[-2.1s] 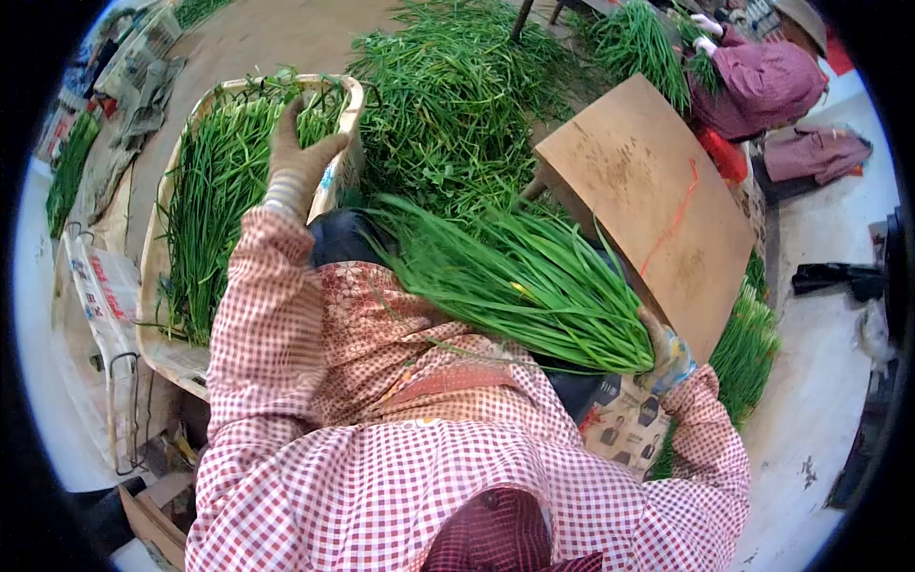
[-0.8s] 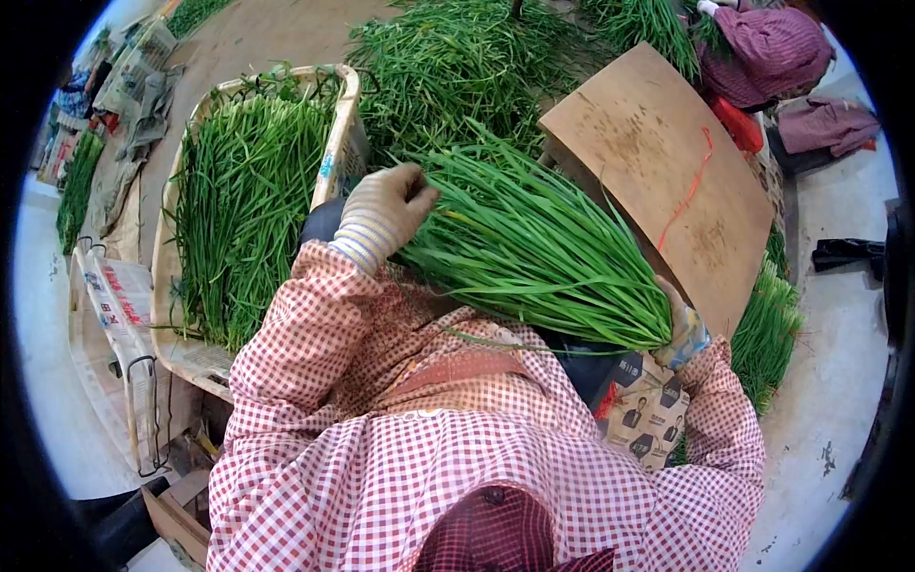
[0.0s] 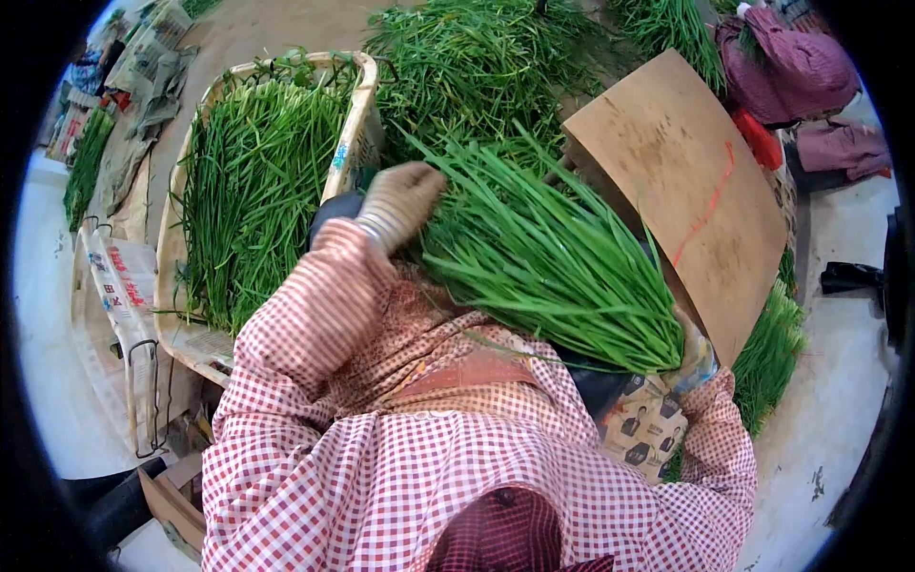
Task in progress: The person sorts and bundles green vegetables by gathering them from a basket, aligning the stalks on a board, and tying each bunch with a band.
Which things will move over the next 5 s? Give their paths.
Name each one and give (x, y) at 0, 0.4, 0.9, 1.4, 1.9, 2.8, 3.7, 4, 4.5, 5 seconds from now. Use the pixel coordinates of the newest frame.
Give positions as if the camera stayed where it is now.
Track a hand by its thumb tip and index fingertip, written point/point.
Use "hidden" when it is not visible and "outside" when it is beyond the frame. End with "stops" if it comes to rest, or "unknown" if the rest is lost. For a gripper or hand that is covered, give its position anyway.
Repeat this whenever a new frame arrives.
large bunch of garlic chives: (555, 265) (558, 266) (563, 269) (552, 175) (493, 68) (696, 123) (700, 166) (707, 180) (692, 181) (697, 166)
left hand: (440, 179)/(442, 180) (471, 189)/(476, 160) (496, 170)/(490, 162) (333, 174)/(304, 128) (592, 369)/(638, 294) (631, 32)/(644, 39) (680, 280)/(691, 260) (685, 277)/(698, 259) (693, 262)/(702, 246) (693, 259)/(702, 242)
right hand: (650, 355)/(673, 304) (647, 360)/(669, 313) (649, 348)/(674, 299) (697, 225)/(674, 145) (580, 93)/(564, 45) (731, 217)/(735, 185) (721, 261)/(731, 228) (750, 247)/(739, 231) (740, 237)/(736, 224) (728, 251)/(752, 218)

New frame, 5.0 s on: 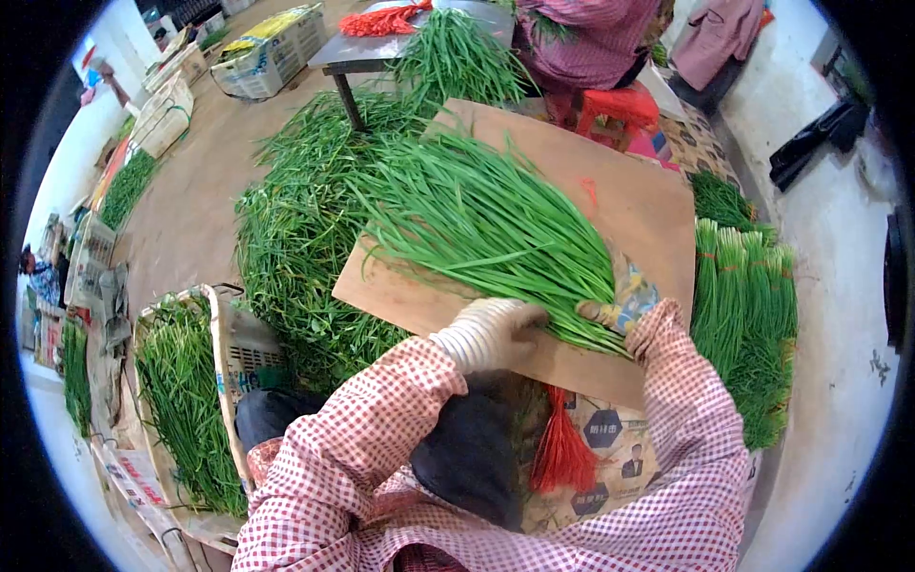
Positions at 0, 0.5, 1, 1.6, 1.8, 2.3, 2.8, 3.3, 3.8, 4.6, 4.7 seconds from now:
large bunch of garlic chives: (493, 236) (486, 229) (495, 231) (499, 232) (500, 234) (507, 236) (507, 239) (510, 240) (512, 239) (507, 234) (510, 231)
left hand: (529, 347)/(540, 315) (537, 353)/(562, 287) (524, 317)/(537, 274) (521, 255)/(513, 239) (540, 257)/(521, 244) (462, 214)/(455, 211) (494, 243)/(488, 228) (502, 241)/(508, 229) (465, 220)/(471, 207) (520, 280)/(529, 263) (549, 272)/(549, 259)
right hand: (580, 305)/(605, 237) (607, 257)/(618, 231) (590, 310)/(595, 249) (600, 263)/(611, 232) (598, 264)/(612, 237) (598, 262)/(612, 234) (599, 265)/(613, 238) (590, 287)/(610, 238) stops

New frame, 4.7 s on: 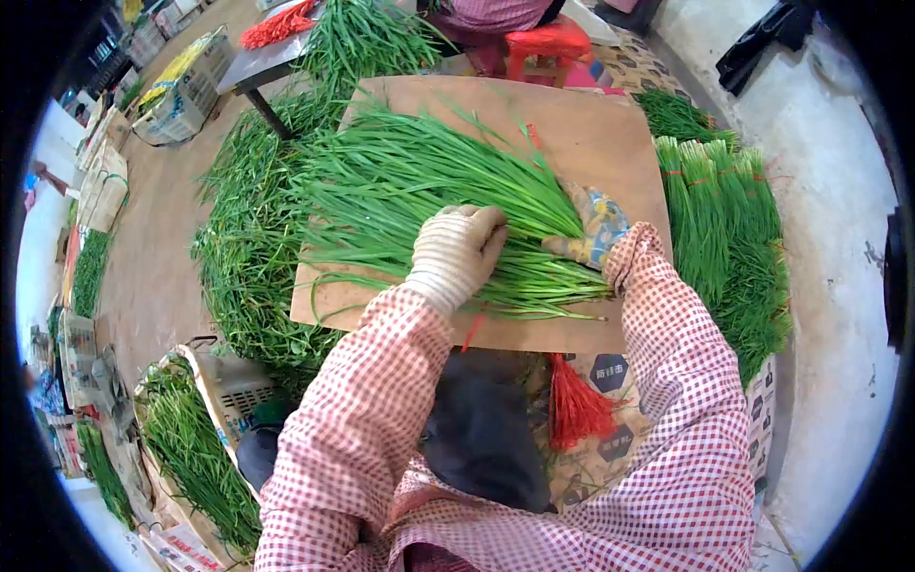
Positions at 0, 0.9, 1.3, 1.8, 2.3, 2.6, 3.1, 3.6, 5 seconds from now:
large bunch of garlic chives: (446, 204) (465, 214) (452, 210) (458, 217) (457, 215) (450, 206) (448, 203) (445, 191) (445, 191)
left hand: (499, 237)/(496, 224) (447, 229)/(454, 215) (394, 245)/(397, 236) (287, 254)/(278, 222) (483, 343)/(474, 324) (476, 327)/(469, 305) (463, 310)/(460, 293) (451, 334)/(443, 314) (471, 431)/(467, 407)
right hand: (551, 238)/(560, 176) (556, 236)/(563, 179) (555, 239)/(563, 180) (586, 218)/(586, 171) (573, 265)/(567, 248) (565, 270)/(565, 250) (558, 248)/(567, 208) (605, 293)/(614, 269) (522, 248)/(523, 181)

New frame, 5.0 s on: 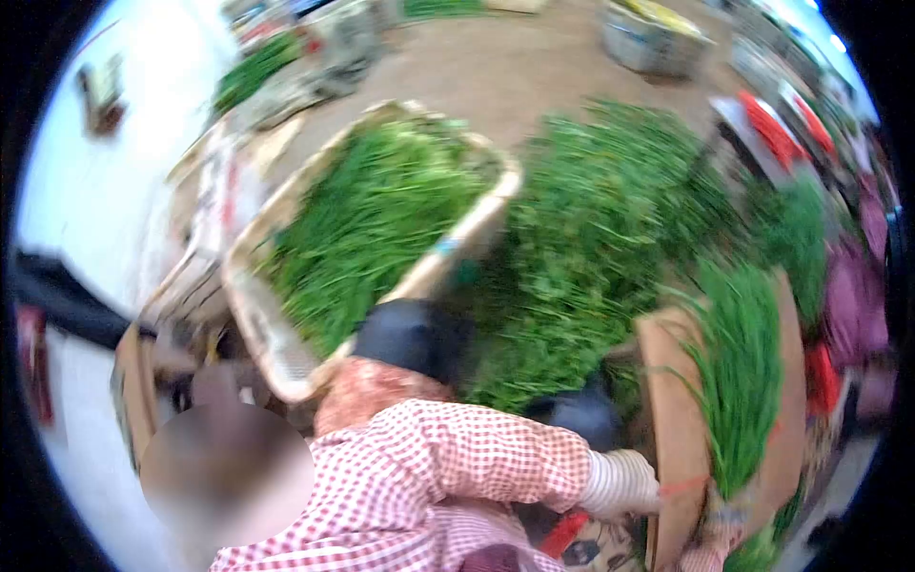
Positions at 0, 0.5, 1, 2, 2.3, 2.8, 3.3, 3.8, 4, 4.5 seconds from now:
smaller bunch of garlic chives: hidden hidden hidden (312, 276) (315, 278) (299, 274) (278, 268) (302, 251) (311, 244) (328, 225)
left hand: (615, 518)/(632, 505) (356, 348)/(361, 335) (313, 283)/(315, 285) (318, 302)/(321, 299) (312, 280)/(316, 279) (262, 291)/(281, 280) (265, 285)/(268, 273) (277, 278)/(282, 260) (273, 277)/(281, 267) (269, 278)/(272, 269)
right hand: (711, 468)/(755, 447) (654, 274)/(665, 239) (330, 259)/(314, 239) (329, 273)/(312, 246) (325, 270)/(318, 250) (333, 277)/(308, 255) (279, 265)/(269, 251) (291, 269)/(291, 257) (306, 263)/(298, 250) (324, 89)/(306, 77)

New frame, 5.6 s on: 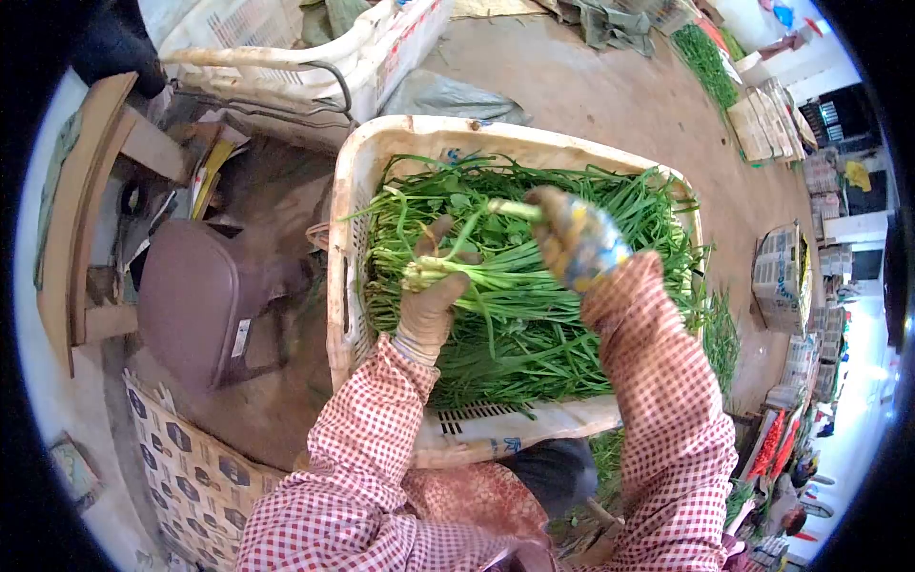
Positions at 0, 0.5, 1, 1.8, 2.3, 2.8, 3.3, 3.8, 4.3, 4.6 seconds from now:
smaller bunch of garlic chives: (522, 283) (536, 290) (647, 329) (639, 353) (720, 470) (602, 504) (582, 506) (568, 512) (578, 491) (625, 543)
broad-leaved weed sprig: (479, 207) (479, 207) (479, 207) (479, 207) (479, 207) (479, 207) (479, 207) (485, 196) (812, 307) (787, 454)
left hand: (456, 274)/(443, 220) (550, 338)/(537, 301) (600, 369)/(610, 298) (469, 95)/(461, 81) (491, 302)/(479, 280) (759, 355)/(755, 305) (419, 233)/(393, 206) (410, 204)/(396, 191) (754, 315)/(747, 280) (698, 514)/(696, 497)
right hand: (538, 226)/(533, 209) (549, 362)/(562, 289) (666, 363)/(683, 334) (701, 416)/(707, 391) (721, 520)/(728, 497) (654, 504)/(656, 486) (616, 495)/(616, 481) (607, 506)/(608, 493) (570, 503)/(578, 499) (636, 550)/(643, 541)

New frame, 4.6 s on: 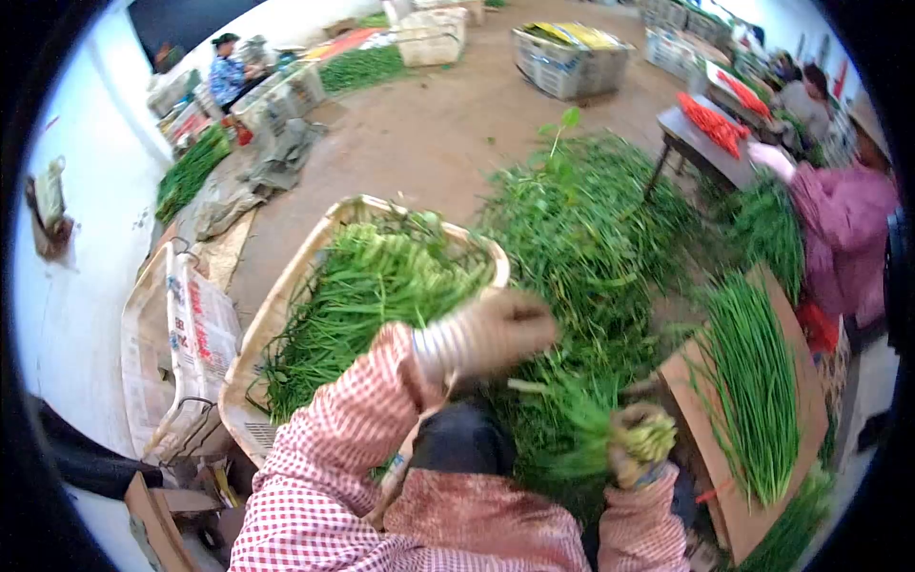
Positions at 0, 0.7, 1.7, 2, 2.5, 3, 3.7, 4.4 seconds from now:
smaller bunch of garlic chives: (589, 426) (508, 465) (790, 294) (746, 290) (499, 503) (484, 469) (489, 504) (505, 514)
left hand: (555, 339)/(547, 327) (473, 431)/(552, 406) (761, 350)/(767, 333) (736, 364)/(756, 330) (509, 498)/(562, 464) (458, 508)/(502, 476) outside/(474, 535) outside/(485, 520)
right hand: (615, 416)/(622, 396) outside (790, 366)/(806, 296) (731, 373)/(756, 295) (456, 533)/(429, 528) (582, 518)/(598, 495) (642, 394)/(643, 387) (541, 482)/(534, 465)

